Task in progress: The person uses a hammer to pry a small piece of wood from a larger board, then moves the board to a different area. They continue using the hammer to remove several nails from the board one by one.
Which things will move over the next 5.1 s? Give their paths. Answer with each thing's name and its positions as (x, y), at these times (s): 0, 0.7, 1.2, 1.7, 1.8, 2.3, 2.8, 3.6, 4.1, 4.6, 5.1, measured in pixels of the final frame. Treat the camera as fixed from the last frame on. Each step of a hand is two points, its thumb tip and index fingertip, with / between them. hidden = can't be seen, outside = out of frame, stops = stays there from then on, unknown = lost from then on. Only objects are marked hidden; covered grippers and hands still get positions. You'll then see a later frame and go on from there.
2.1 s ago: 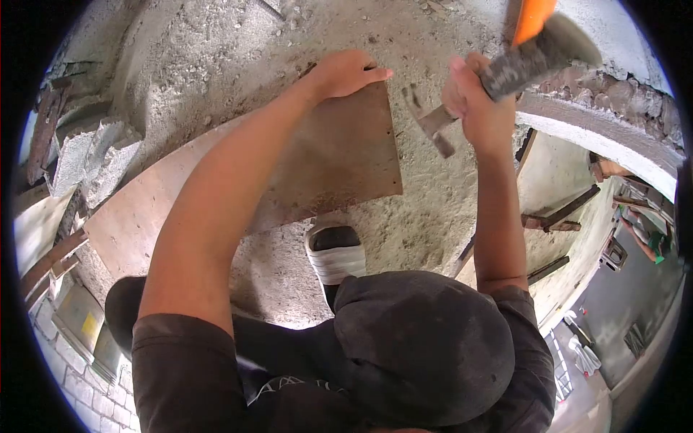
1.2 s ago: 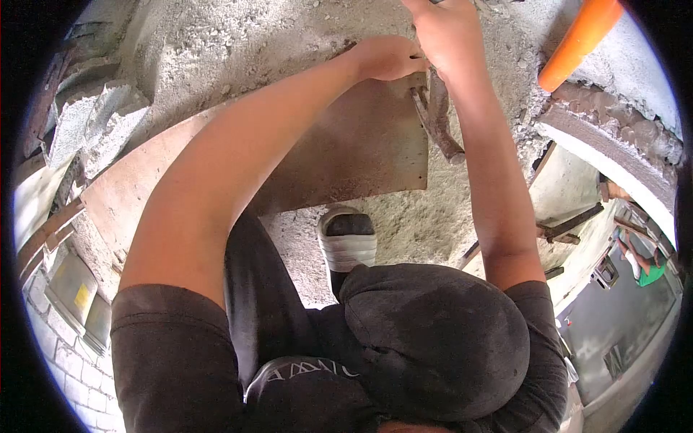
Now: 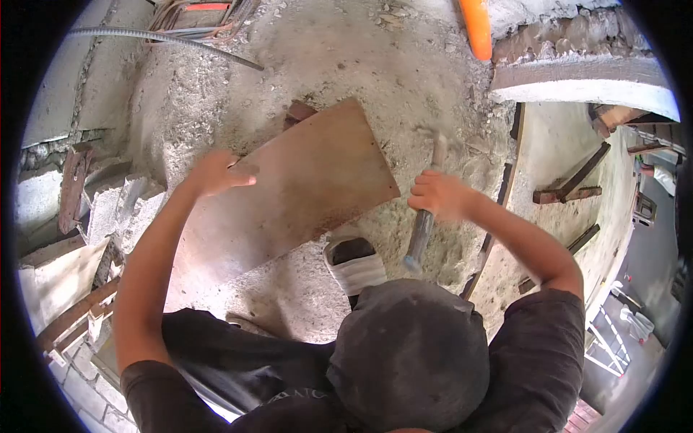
claw hammer with blue and black grip: (429, 195) (437, 156) (437, 156) (437, 156) (437, 156) (437, 151) (458, 149) (444, 144) (447, 140) (425, 154) (445, 157)
brown plywood board: (265, 200) (312, 214) (251, 169) (272, 175) (276, 168) (315, 152) (301, 153) (301, 155) (302, 156) (294, 161) (292, 160)
left hand: (251, 174)/(230, 169) (245, 267)/(228, 269) (209, 243)/(197, 252) (299, 226)/(296, 218) (302, 223)/(300, 213) (383, 65)/(368, 62) (390, 92)/(368, 95) (385, 93)/(377, 97) (380, 91)/(377, 93) (386, 87)/(369, 93) (389, 92)/(372, 100)
right hand: (429, 211)/(419, 204) (404, 174)/(399, 160) (380, 70)/(369, 53) (400, 92)/(394, 82) (406, 89)/(392, 92) (429, 148)/(445, 139) (453, 143)/(442, 150) (431, 139)/(431, 150) (445, 133)/(433, 147) (421, 144)/(416, 154) (439, 157)/(422, 170)

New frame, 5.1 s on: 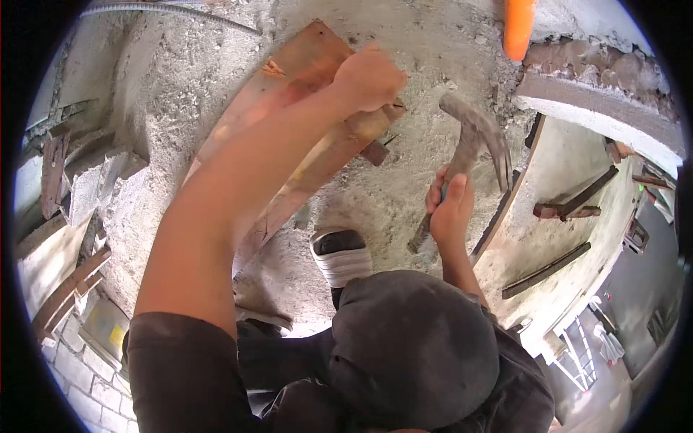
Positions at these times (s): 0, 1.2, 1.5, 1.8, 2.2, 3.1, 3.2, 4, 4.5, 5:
claw hammer with blue and black grip: (457, 168) (448, 187) (445, 192) (446, 206) (426, 194) (425, 196) (413, 190) (438, 172) (446, 197) (446, 197)
brown plywood board: (284, 146) (269, 153) (265, 153) (258, 161) (262, 166) (276, 163) (275, 162) (277, 159) (256, 184) (259, 183)
left hand: (406, 80)/(384, 86) (384, 83)/(386, 86) (367, 70)/(362, 72) (365, 70)/(346, 75) (366, 78)/(351, 80) (353, 82)/(352, 83) (367, 77)/(355, 74) (369, 78)/(352, 81) (381, 81)/(356, 81) (386, 91)/(358, 91)
right hand: (452, 168)/(429, 175) (425, 197)/(430, 210) (425, 203)/(428, 211) (424, 218)/(427, 229) (418, 205)/(406, 219) (409, 208)/(400, 217) (403, 198)/(401, 212) (432, 157)/(439, 141) (392, 125)/(382, 116) (389, 136)/(389, 126)

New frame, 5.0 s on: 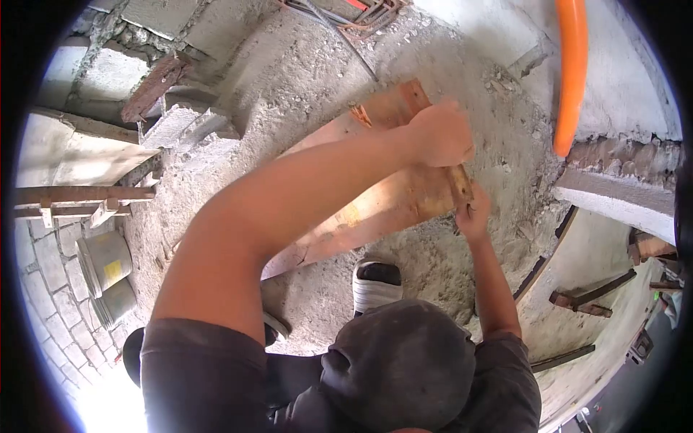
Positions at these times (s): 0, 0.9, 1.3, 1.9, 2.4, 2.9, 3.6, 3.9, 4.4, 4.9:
brown plywood board: (352, 189) (353, 189) (349, 186) (344, 191) (349, 194) (361, 205) (369, 204) stops
left hand: (466, 154)/(446, 148) (474, 150)/(451, 147) (469, 152)/(448, 148) (478, 154)/(455, 149) (474, 166)/(458, 156) (472, 167)/(453, 157) (472, 165)/(454, 157) (475, 162)/(454, 156) (472, 160)/(453, 154) (471, 157)/(450, 151)
right hand: (456, 191)/(457, 183) (457, 190)/(454, 178) (443, 191)/(447, 185) (443, 195)/(451, 186) (447, 195)/(448, 189) (441, 198)/(445, 190) (434, 200)/(445, 187) (432, 196)/(442, 180) (446, 198)/(457, 182) (444, 198)/(456, 186)

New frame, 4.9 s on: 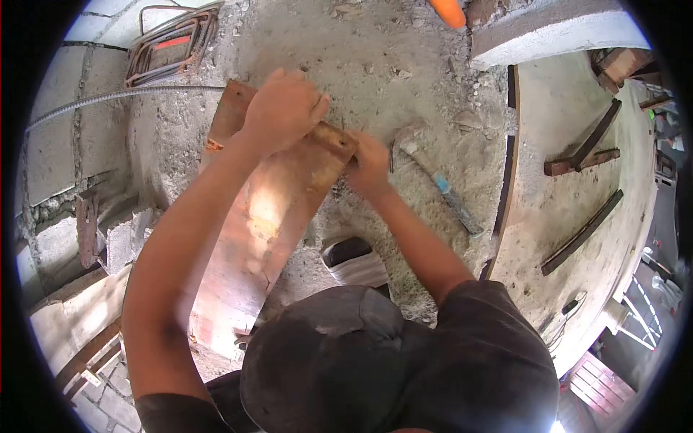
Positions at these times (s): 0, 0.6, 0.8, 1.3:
right hand: (341, 151)/(340, 133) (346, 149)/(334, 134) (340, 150)/(330, 137) (342, 158)/(337, 149)

